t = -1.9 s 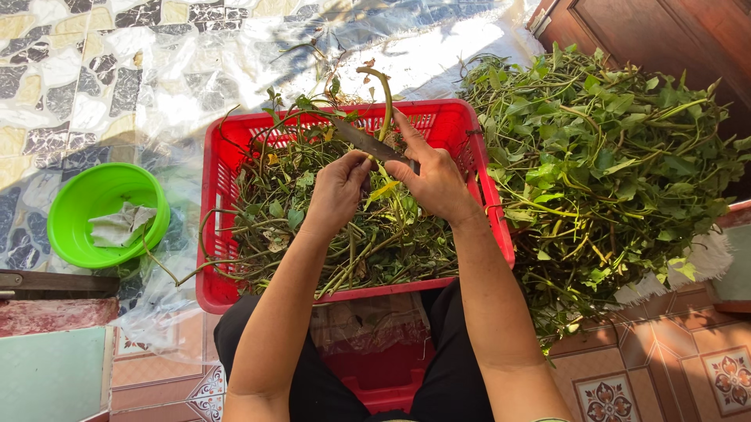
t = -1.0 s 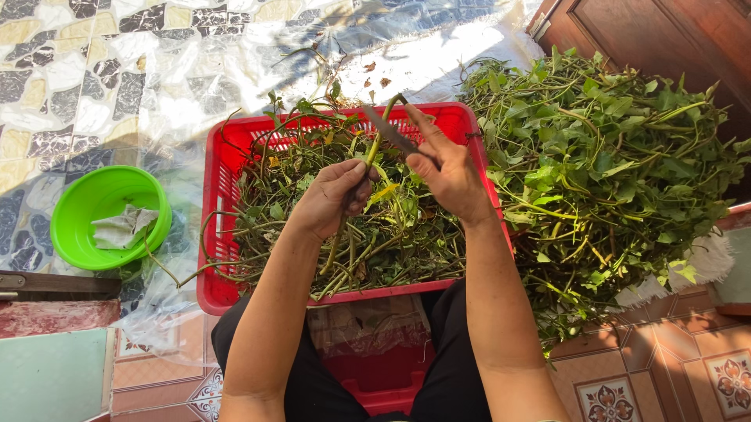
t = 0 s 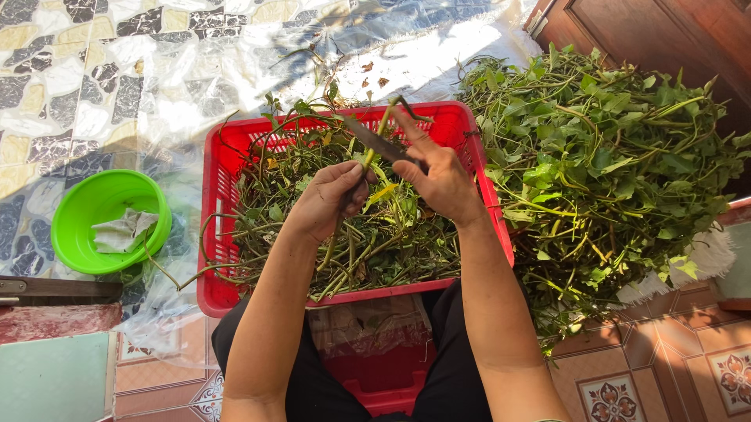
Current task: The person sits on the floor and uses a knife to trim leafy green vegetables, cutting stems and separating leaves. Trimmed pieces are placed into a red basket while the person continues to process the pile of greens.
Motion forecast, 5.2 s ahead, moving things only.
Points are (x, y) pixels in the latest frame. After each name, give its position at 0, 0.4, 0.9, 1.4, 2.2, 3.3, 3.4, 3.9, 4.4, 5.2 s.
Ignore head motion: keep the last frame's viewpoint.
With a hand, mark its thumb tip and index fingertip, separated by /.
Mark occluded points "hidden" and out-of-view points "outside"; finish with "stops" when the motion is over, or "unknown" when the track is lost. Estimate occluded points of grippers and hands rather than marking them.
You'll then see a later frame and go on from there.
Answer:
knife with dark handle: (385, 148) (377, 177) (452, 109) (394, 134) (386, 134) (373, 159) (387, 129) (361, 145) (375, 134) (400, 132)
thick green vine stem: (368, 158) (387, 159) (412, 183) (321, 147) (299, 146) (321, 158) (323, 158) (307, 155) (313, 157) (305, 152)
left hand: (358, 167)/(370, 179) (367, 177)/(371, 176) (373, 198)/(377, 194) (316, 144)/(319, 141) (322, 143)/(317, 140) (349, 156)/(345, 150) (345, 155)/(340, 151) (333, 148)/(327, 153) (337, 149)/(330, 156) (311, 140)/(307, 154)
right hand: (393, 166)/(402, 113) (387, 190)/(397, 128) (454, 115)/(468, 118) (406, 154)/(398, 132) (393, 152)/(383, 118) (380, 158)/(357, 145) (393, 144)/(388, 121) (373, 156)/(374, 123) (385, 151)/(381, 122) (408, 141)/(390, 116)

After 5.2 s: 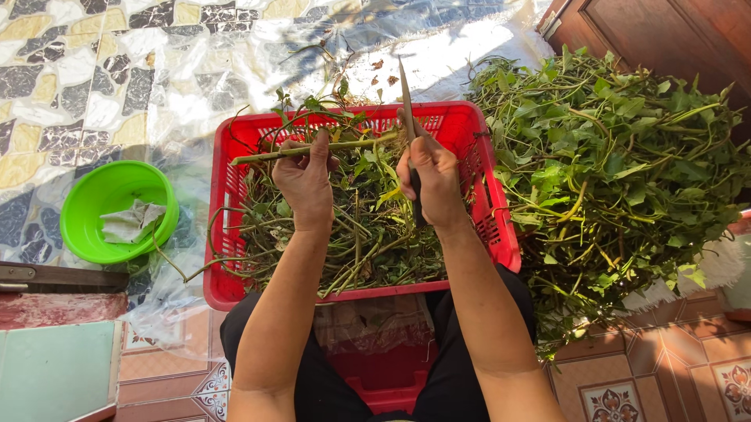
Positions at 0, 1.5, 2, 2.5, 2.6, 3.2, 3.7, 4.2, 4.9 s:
knife with dark handle: (411, 131) hidden (508, 108) (420, 132) (411, 153) (594, 104) (398, 156) (468, 117) (392, 191)
thick green vine stem: (315, 149) (627, 76) hidden hidden hidden hidden hidden hidden hidden
leafy vine with yellow leaf: (397, 195) (397, 195) (406, 139) (400, 151) (391, 153) (407, 149) (399, 165) (334, 109) (270, 84)
left hand: (321, 137)/(316, 151) (387, 170)/(367, 167) (368, 164)/(380, 152) (354, 165)/(368, 159) (354, 164)/(366, 156) (359, 162)/(369, 162) (379, 167)/(387, 160) (281, 129)/(290, 129) (202, 135)/(214, 129)
right hand: (419, 141)/(401, 115) (567, 114)/(617, 110) (509, 121)/(511, 92) (447, 161)/(430, 130) (425, 167)/(417, 143) (598, 117)/(667, 101) (414, 174)/(399, 153) (473, 129)/(469, 138) (384, 164)/(377, 180)

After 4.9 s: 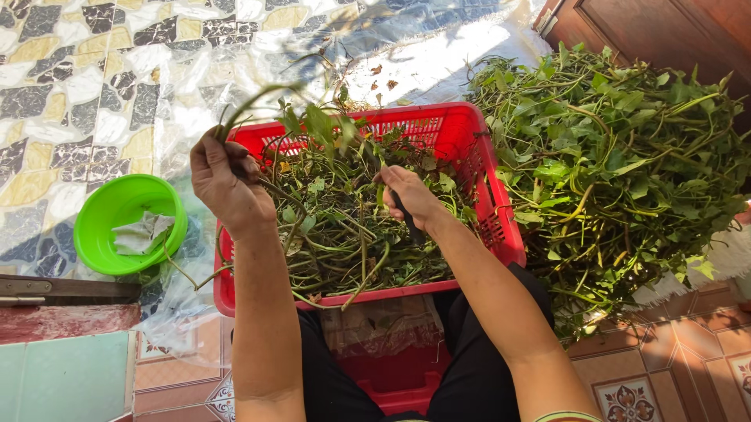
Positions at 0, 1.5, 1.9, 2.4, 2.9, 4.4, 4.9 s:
knife with dark handle: (392, 191) (412, 143) (407, 147) (467, 119) (503, 104) (402, 160) (397, 154)
long curved bare stem: hidden (387, 152) (391, 168) (434, 158) (465, 159) (394, 174) (387, 179)
left hand: (207, 143)/(218, 137) (372, 170)/(377, 169) (376, 184)/(368, 166) (393, 190)/(391, 187) (432, 195)/(435, 212) (364, 192)/(373, 180) (370, 192)/(369, 185)
right hand: (383, 165)/(377, 182) (422, 155)/(443, 112) (416, 161)/(428, 142) (474, 133)/(481, 125) (503, 114)/(522, 113) (419, 175)/(404, 154) (406, 170)/(406, 158)

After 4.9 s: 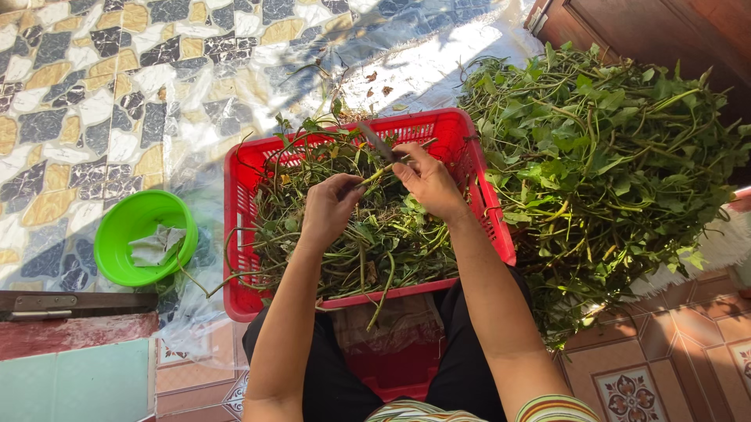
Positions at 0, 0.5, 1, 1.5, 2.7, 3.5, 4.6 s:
knife with dark handle: (385, 151) (416, 138) (395, 157) (399, 162) (397, 152) (384, 186) (360, 180)
long curved bare stem: (375, 177) (383, 155) (395, 161) (380, 158) (388, 175) (576, 243) (576, 243)
green stem with root tuft: hidden hidden hidden hidden hidden (392, 176) (359, 144)
right hand: (394, 166)/(394, 154) (419, 155)/(416, 130) (408, 174)/(409, 151) (403, 174)/(414, 148) (411, 160)/(412, 131) (396, 197)/(400, 165) (364, 191)/(372, 154)

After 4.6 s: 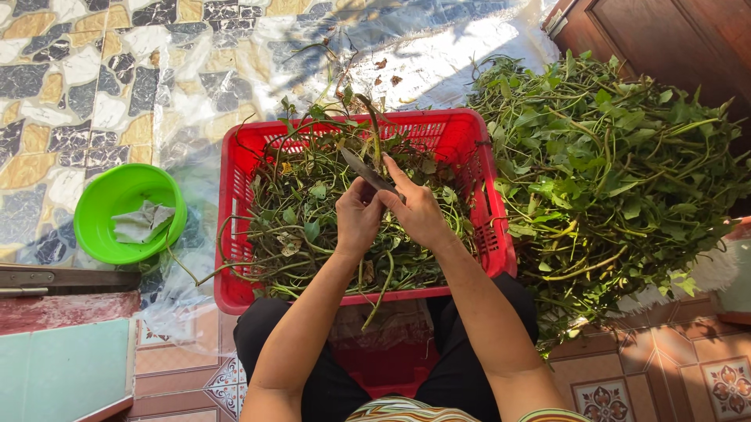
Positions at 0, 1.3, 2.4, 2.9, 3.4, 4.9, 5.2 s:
knife with dark handle: (375, 179) (423, 161) (461, 150) (397, 180) (412, 160) (391, 185) (423, 161)
green stem with root tuft: (375, 141) (372, 164) (398, 171) (388, 165) (388, 172) (369, 161) (381, 173)
right hand: (379, 192)/(390, 153) (422, 163)/(410, 141) (447, 154)/(448, 126) (405, 191)/(420, 137) (417, 177)/(416, 145) (398, 197)/(392, 162) (426, 181)/(419, 142)

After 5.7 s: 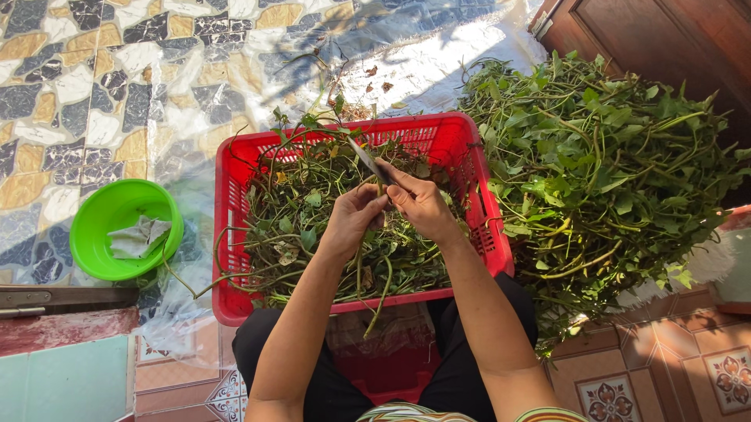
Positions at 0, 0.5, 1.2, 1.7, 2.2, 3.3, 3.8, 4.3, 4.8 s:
knife with dark handle: (377, 171) (367, 158) (373, 168) (379, 167) (406, 155) (524, 129) (514, 130) (446, 166) (476, 154)
green stem with root tuft: (381, 188) (373, 176) (364, 186) (366, 186) (369, 186) (572, 123) hidden hidden hidden
leafy green vine sprig: hidden hidden hidden hidden (413, 207) (442, 206) (372, 98) (430, 68) (448, 122)
left hand: (382, 198)/(384, 194) (372, 189)/(382, 189) (364, 191)/(359, 185) (362, 191)/(356, 186) (362, 189)/(361, 186) (439, 208)/(440, 214) (355, 43)/(364, 56) (419, 70)/(432, 83) (434, 170)/(443, 160)
right hand: (388, 184)/(380, 155) (388, 175)/(391, 144) (388, 182)/(390, 155) (393, 180)/(398, 152) (409, 170)/(411, 144) (519, 142)/(559, 119) (512, 145)/(530, 118) (450, 199)/(438, 139) (455, 161)/(443, 164)

